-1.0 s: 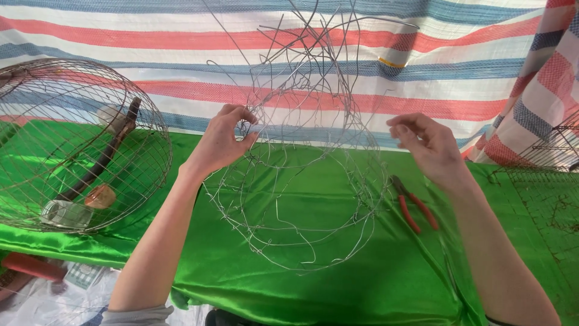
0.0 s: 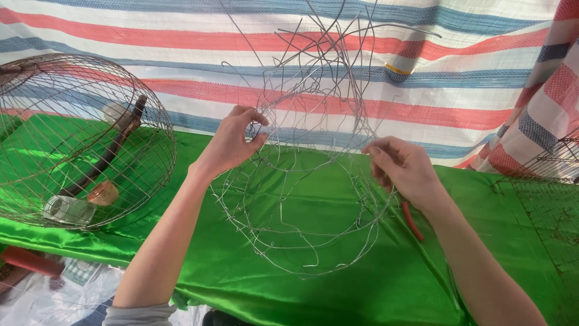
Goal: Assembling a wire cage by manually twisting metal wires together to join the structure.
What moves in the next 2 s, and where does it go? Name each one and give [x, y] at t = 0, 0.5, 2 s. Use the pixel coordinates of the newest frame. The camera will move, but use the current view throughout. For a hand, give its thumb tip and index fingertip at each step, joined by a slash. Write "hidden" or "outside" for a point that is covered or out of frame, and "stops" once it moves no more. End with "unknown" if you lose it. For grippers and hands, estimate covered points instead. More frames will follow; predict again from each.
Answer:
left hand: [262, 136]/[267, 124] [249, 145]/[246, 113] [330, 171]/[333, 163]
right hand: [376, 153]/[366, 155] [367, 168]/[354, 161] [373, 153]/[359, 142]

